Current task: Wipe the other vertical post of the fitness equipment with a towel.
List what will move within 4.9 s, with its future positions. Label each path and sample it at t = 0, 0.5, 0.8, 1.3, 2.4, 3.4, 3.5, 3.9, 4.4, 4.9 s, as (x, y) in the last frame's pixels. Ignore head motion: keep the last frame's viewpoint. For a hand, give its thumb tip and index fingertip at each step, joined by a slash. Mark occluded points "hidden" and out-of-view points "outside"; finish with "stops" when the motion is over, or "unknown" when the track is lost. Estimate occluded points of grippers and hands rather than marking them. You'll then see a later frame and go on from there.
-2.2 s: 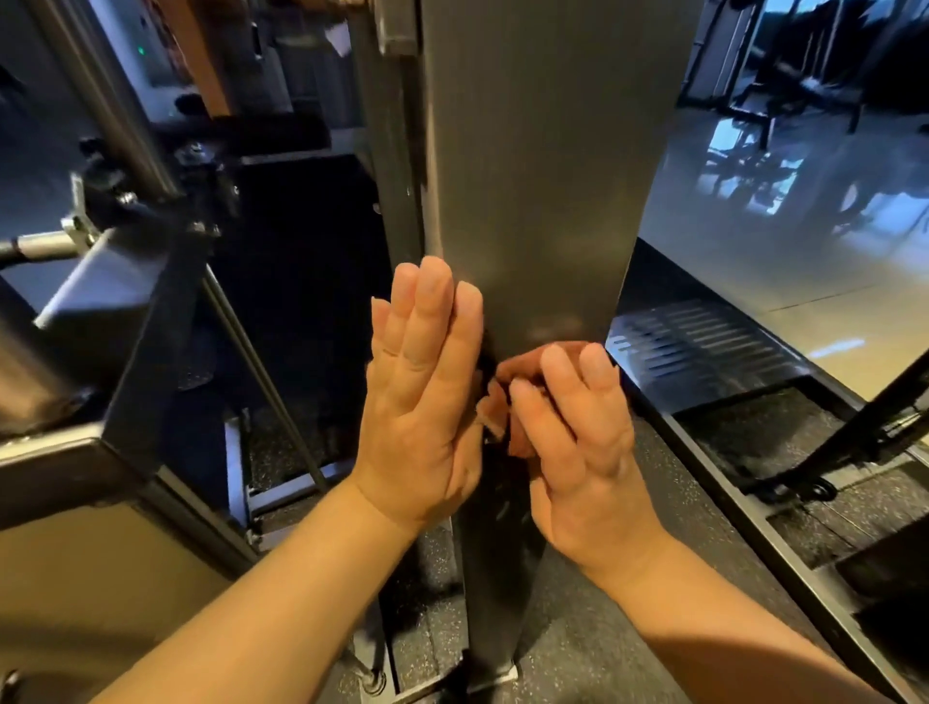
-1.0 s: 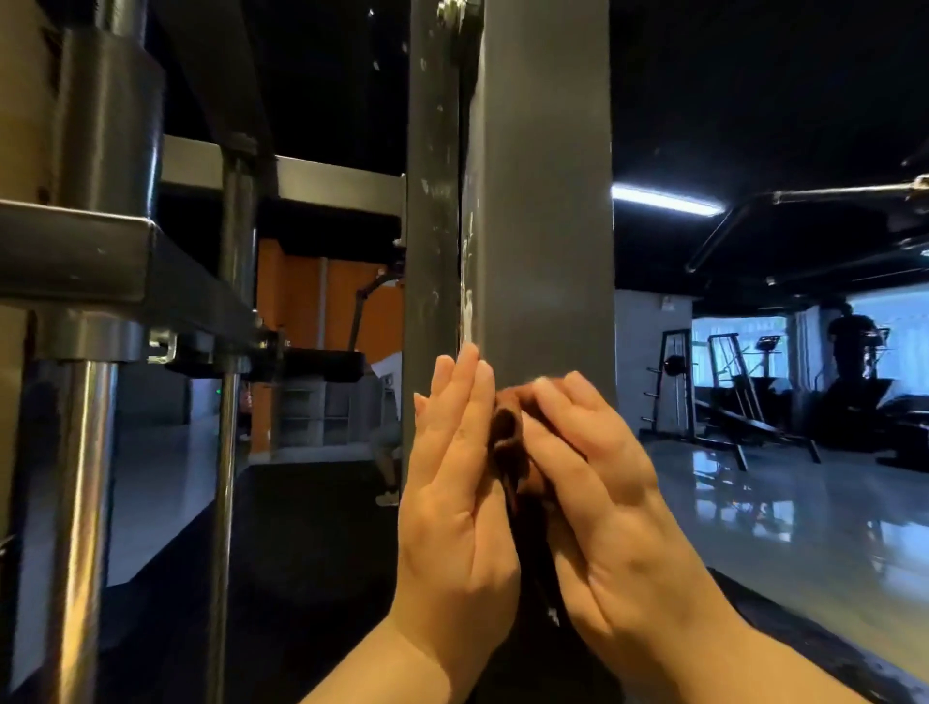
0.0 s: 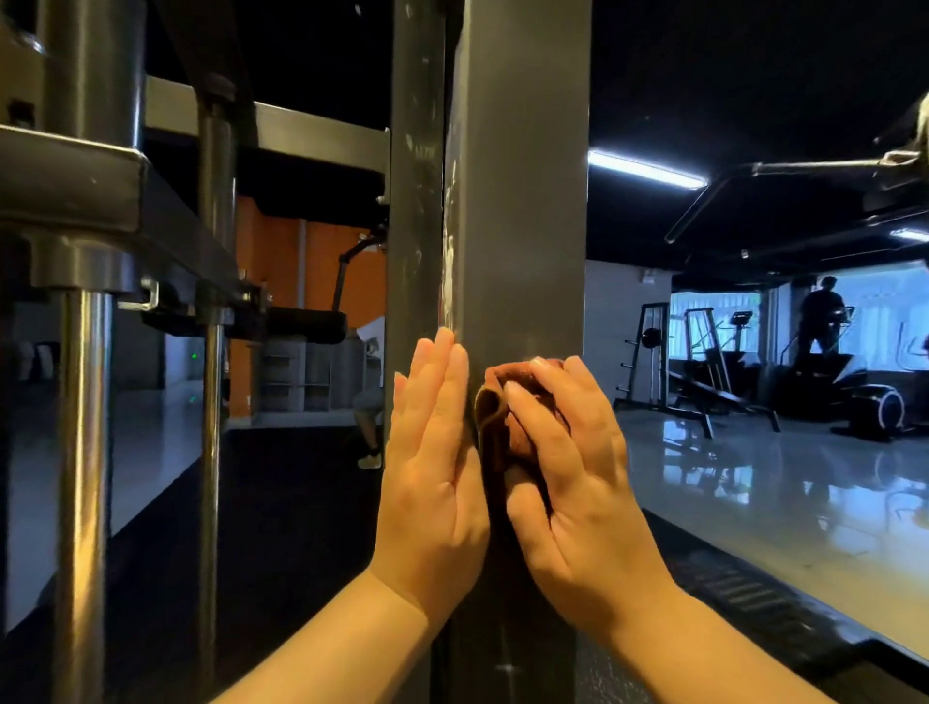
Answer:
reddish-brown towel: (511, 414) (510, 450) (527, 504) (538, 494) (523, 394) (538, 356) (510, 308) (517, 467) (515, 625) outside
left hand: (466, 431)/(450, 348) (467, 475)/(445, 391) (466, 484)/(445, 403) (467, 508)/(443, 421) (466, 520)/(448, 426) (466, 422)/(447, 337) (467, 423)/(446, 339) (464, 464)/(445, 380) (453, 542)/(437, 467) (452, 617)/(434, 536)
right hand: (516, 475)/(512, 386) (510, 494)/(520, 411) (539, 552)/(535, 465) (558, 540)/(555, 458) (538, 424)/(544, 347) (551, 383)/(551, 308) (527, 337)/(529, 260) (535, 512)/(523, 441) (546, 655)/(522, 592) outside

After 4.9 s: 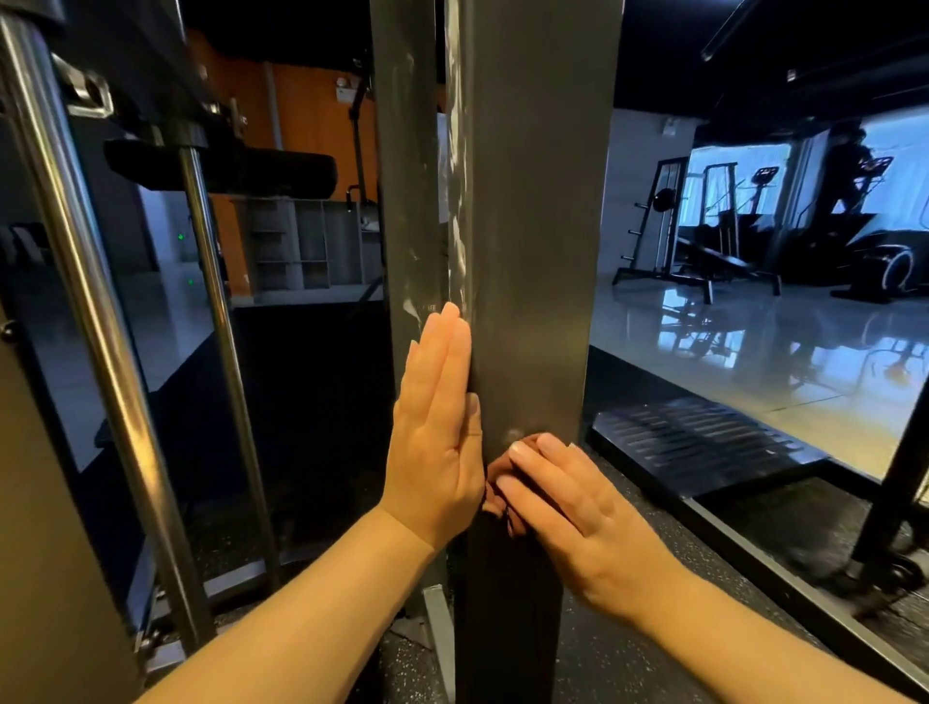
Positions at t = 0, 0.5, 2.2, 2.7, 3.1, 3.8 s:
reddish-brown towel: (508, 486) (516, 478) (490, 468) (478, 520) (475, 510) (468, 490)
left hand: (470, 391)/(449, 318) (468, 426)/(446, 356) (471, 445)/(418, 374) (428, 487)/(438, 459) unknown
right hand: (535, 511)/(504, 466) (538, 497)/(517, 448) (513, 500)/(491, 403) (481, 464)/(465, 373) unknown

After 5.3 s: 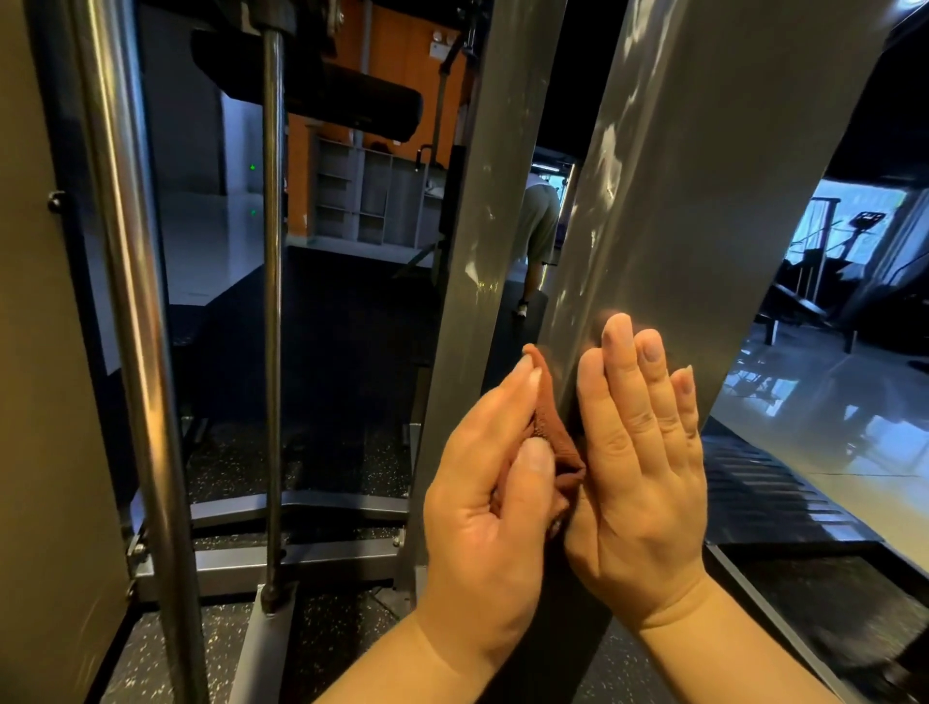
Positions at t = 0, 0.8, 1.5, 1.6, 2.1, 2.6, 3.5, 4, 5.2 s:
reddish-brown towel: (552, 438) (529, 478) (557, 391) (539, 435) (549, 384) (570, 319) (620, 127) (616, 61) (626, 112)
left hand: (538, 442)/(527, 375) (517, 483)/(505, 409) (539, 405)/(533, 326) (523, 448)/(522, 370) (538, 398)/(531, 325) (569, 341)/(555, 254) (632, 143)/(619, 60) (611, 68)/(626, 20) (618, 139)/(618, 26)
right hand: (571, 433)/(611, 345) (584, 432)/(609, 347) (637, 271)/(703, 151) (627, 279)/(688, 167) (628, 282)/(684, 168) (679, 144)/outside (682, 159)/(736, 12) outside outside

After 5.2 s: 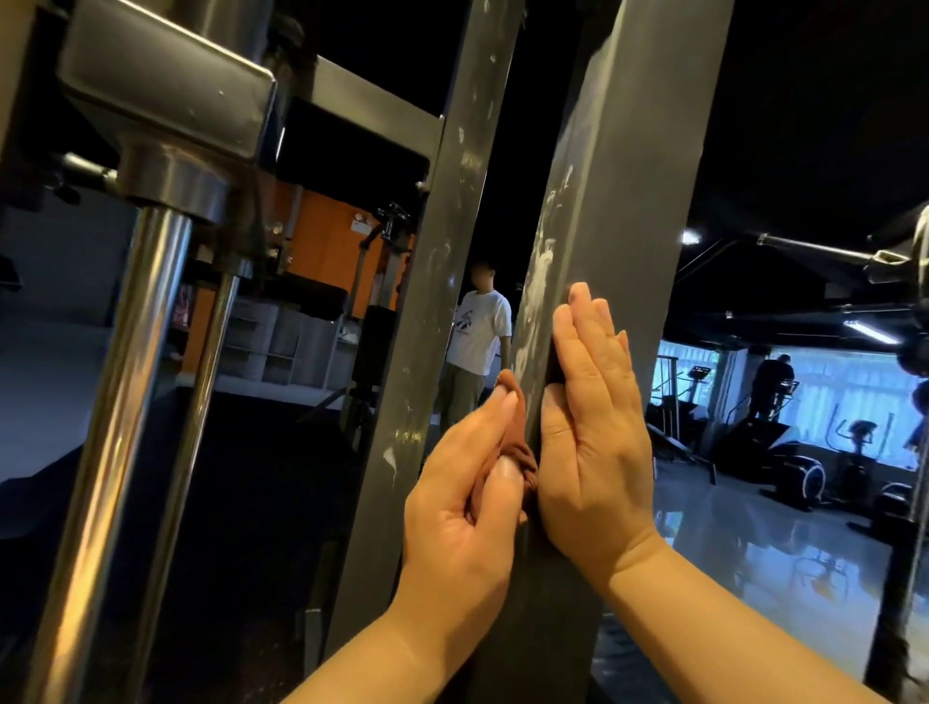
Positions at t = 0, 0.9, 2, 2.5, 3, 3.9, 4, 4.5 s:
reddish-brown towel: (512, 440) (514, 459) (516, 408) (511, 409) (516, 421) (557, 288) (536, 347) (536, 337)
left hand: (509, 456)/(503, 388) (508, 480)/(502, 409) (510, 420)/(515, 363) (542, 413)/(521, 342) (506, 406)/(505, 356) (555, 305)/(548, 243) (538, 364)/(533, 297) (530, 352)/(535, 290)
right hand: (553, 383)/(569, 310) (556, 384)/(580, 306) (561, 376)/(574, 301) (560, 373)/(574, 300) (563, 373)/(575, 301) (578, 327)/(597, 254) (581, 329)/(599, 256) (587, 327)/(598, 259)

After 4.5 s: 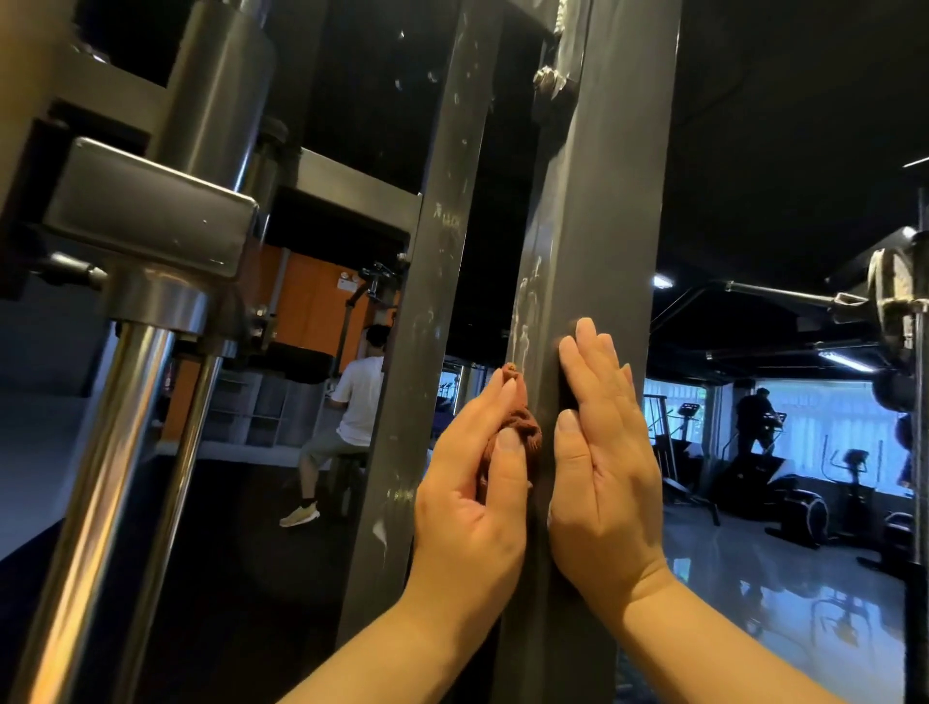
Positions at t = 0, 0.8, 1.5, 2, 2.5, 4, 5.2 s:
reddish-brown towel: (518, 424) (527, 351) (502, 526) (494, 560) (492, 573) (461, 589) (482, 467)
left hand: (513, 439)/(514, 377) (518, 363)/(517, 315) (502, 550)/(489, 467) (487, 574)/(475, 505) (485, 588)/(480, 521) (469, 656)/(502, 667) (461, 561)/(484, 525)
right hand: (567, 411)/(572, 343) (567, 411)/(570, 341) (558, 420)/(570, 347) (552, 457)/(564, 382) (548, 466)/(566, 383) (469, 594)/(473, 557) (464, 445)/(462, 428)

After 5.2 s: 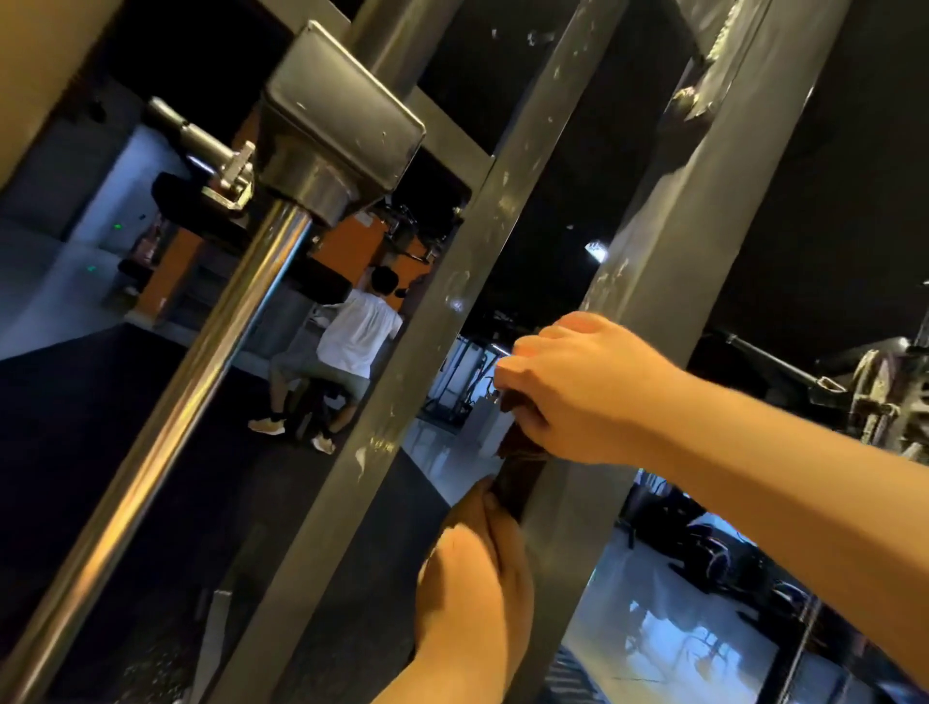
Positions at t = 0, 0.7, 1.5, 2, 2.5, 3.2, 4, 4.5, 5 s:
reddish-brown towel: (520, 421) (540, 359) (539, 385) (541, 360) (595, 236) (613, 202) (619, 201) (571, 286) (557, 305)
left hand: (480, 490)/(497, 470) (494, 462)/(512, 459) (496, 493)/(507, 495) (517, 445)/(527, 438) (524, 409)/(543, 434) (521, 396)/(543, 416) (522, 393)/(545, 428) (514, 417)/(519, 426) (514, 430)/(519, 442)
right hand: (513, 398)/(509, 384) (541, 353)/(538, 346) (519, 402)/(527, 354) (536, 351)/(537, 330) (592, 214)/(600, 201) (634, 173)/(651, 167) (622, 174)/(641, 174) (570, 274)/(582, 270) (552, 288)/(558, 291)

